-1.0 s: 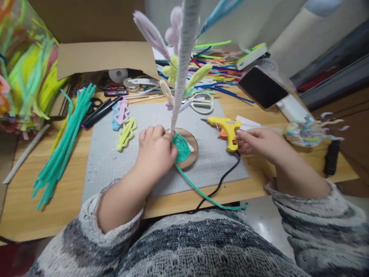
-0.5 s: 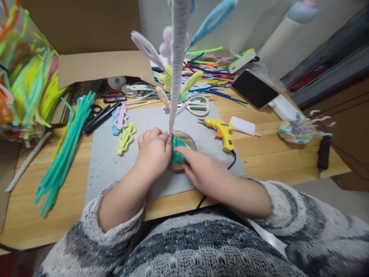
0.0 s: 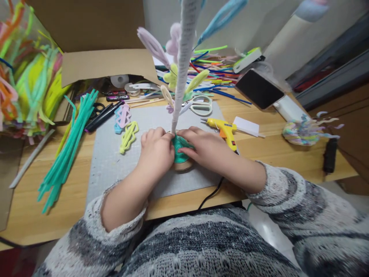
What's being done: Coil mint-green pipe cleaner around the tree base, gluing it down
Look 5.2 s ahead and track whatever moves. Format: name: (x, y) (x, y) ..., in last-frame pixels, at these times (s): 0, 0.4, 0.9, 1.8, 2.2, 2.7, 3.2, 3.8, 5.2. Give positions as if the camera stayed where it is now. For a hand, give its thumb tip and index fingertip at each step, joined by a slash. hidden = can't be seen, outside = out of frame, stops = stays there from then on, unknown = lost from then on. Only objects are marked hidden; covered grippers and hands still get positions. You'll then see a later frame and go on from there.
left hand: (169, 143)/(174, 137) (170, 143)/(174, 138) (170, 144)/(173, 137) (170, 144)/(173, 138) (170, 143)/(173, 138) (173, 140)/(176, 139) (173, 141)/(176, 138) (174, 142)/(178, 139) (175, 146)/(187, 138)
right hand: (181, 148)/(176, 136) (187, 134)/(185, 135) (183, 133)/(181, 133) (187, 139)/(179, 136) (187, 140)/(179, 136) (187, 139)/(183, 135) (191, 142)/(188, 142) (193, 144)/(186, 144) (194, 146)/(189, 146)

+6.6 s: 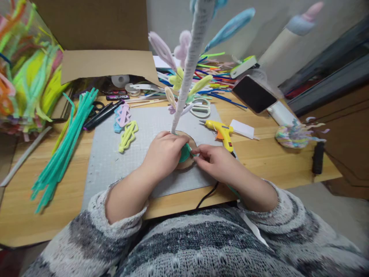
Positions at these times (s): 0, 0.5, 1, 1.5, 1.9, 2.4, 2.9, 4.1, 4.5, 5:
mint-green pipe cleaner, partly coiled: (186, 154) (185, 155) (185, 155) (183, 147) (183, 146) (184, 145) (185, 152) (178, 151) stops
left hand: (178, 146)/(187, 144) (182, 148)/(188, 150) (181, 149)/(190, 149) (176, 160)/(189, 154) (180, 159)/(189, 154) (181, 159)/(188, 156) (177, 155)/(187, 148) (158, 145)/(165, 133) (171, 153)/(171, 138) (172, 149)/(174, 137)
right hand: (195, 158)/(190, 157) (196, 162)/(190, 160) (196, 162)/(192, 161) (196, 161)/(191, 160) (196, 161)/(191, 161) (195, 162)/(190, 161) (196, 163)/(189, 157) (191, 156)/(179, 147) (184, 155)/(175, 136) (184, 153)/(175, 133)

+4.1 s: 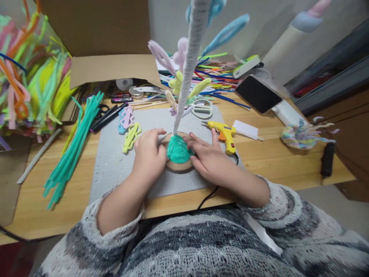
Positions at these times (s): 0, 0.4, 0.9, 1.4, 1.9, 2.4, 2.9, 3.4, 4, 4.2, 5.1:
left hand: (160, 147)/(167, 134) (173, 154)/(173, 139) (174, 150)/(175, 138) (173, 150)/(176, 137) (205, 189)/(205, 176) (200, 203)/(189, 208) (174, 207)/(162, 215) (207, 197)/(191, 197) (198, 194)/(184, 188) (192, 191)/(191, 195) (174, 179)/(173, 185)
right hand: (193, 157)/(181, 148) (186, 156)/(177, 137) (185, 154)/(177, 134) (216, 154)/(203, 128) (233, 170)/(195, 166) (224, 207)/(192, 193) (269, 192)/(242, 177) (238, 191)/(204, 177) (232, 189)/(211, 184) (227, 194)/(198, 188) (231, 199)/(200, 189)

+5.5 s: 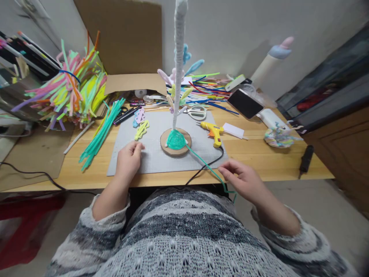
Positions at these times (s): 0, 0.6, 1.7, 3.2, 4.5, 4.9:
yellow hot glue gun: (214, 132) (214, 132) (214, 132) (213, 130) (204, 126) (205, 129)
mint-green pipe cleaner, partly coiled: (177, 142) (187, 146) (189, 160) (186, 144) (184, 141) (184, 140)
left hand: (141, 145)/(144, 149) (181, 176)/(185, 173) (84, 177)/(85, 175) (185, 150)/(186, 145) (181, 148)/(185, 144) (181, 147)/(185, 144)
right hand: (217, 170)/(217, 174) (223, 183)/(231, 189) (194, 180)/(199, 187) (212, 134)/(218, 137) (196, 129)/(198, 135) (194, 133)/(195, 138)

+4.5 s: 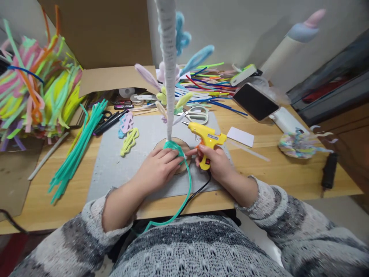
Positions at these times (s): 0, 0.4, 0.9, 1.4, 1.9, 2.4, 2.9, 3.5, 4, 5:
yellow hot glue gun: (208, 139) (208, 142) (217, 136) (212, 136) (211, 136) (212, 138) (211, 138) (212, 137) (211, 137) (209, 140)
mint-green pipe cleaner, partly coiled: (183, 156) (183, 155) (182, 154) (181, 153) (178, 153) (178, 154) (178, 155) (178, 155) (177, 156) (174, 152)
left hand: (178, 167)/(184, 160) (179, 165)/(184, 160) (179, 164)/(184, 159) (182, 174)/(185, 160) (172, 173)/(179, 160) (175, 172)/(180, 158) (175, 167)/(181, 154) (173, 157)/(178, 145) (171, 157)/(178, 143) (174, 169)/(178, 160)
right hand: (198, 145)/(200, 151) (195, 150)/(196, 154) (203, 143)/(199, 145) stops

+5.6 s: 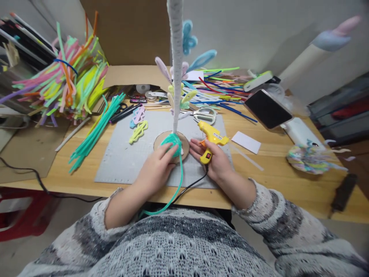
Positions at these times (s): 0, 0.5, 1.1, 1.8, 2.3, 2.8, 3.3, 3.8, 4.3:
yellow hot glue gun: (212, 136) (217, 132) (215, 133) (217, 134) (219, 135) (228, 140) (208, 145) (205, 144) (208, 143)
left hand: (174, 163)/(178, 146) (174, 153)/(166, 134) (177, 133)/(177, 135) (129, 173)/(122, 174) (136, 137)/(129, 148) (182, 179)/(189, 167) (179, 166)/(187, 161) (180, 168)/(188, 163) (183, 173)/(184, 170)
right hand: (203, 140)/(201, 140) (208, 136)/(207, 136) (208, 137)/(206, 137) (208, 137)/(207, 139) (210, 137)/(209, 139) (216, 150)/(217, 152) (202, 155)/(198, 154) (200, 155)/(203, 154) (198, 153)/(206, 151)

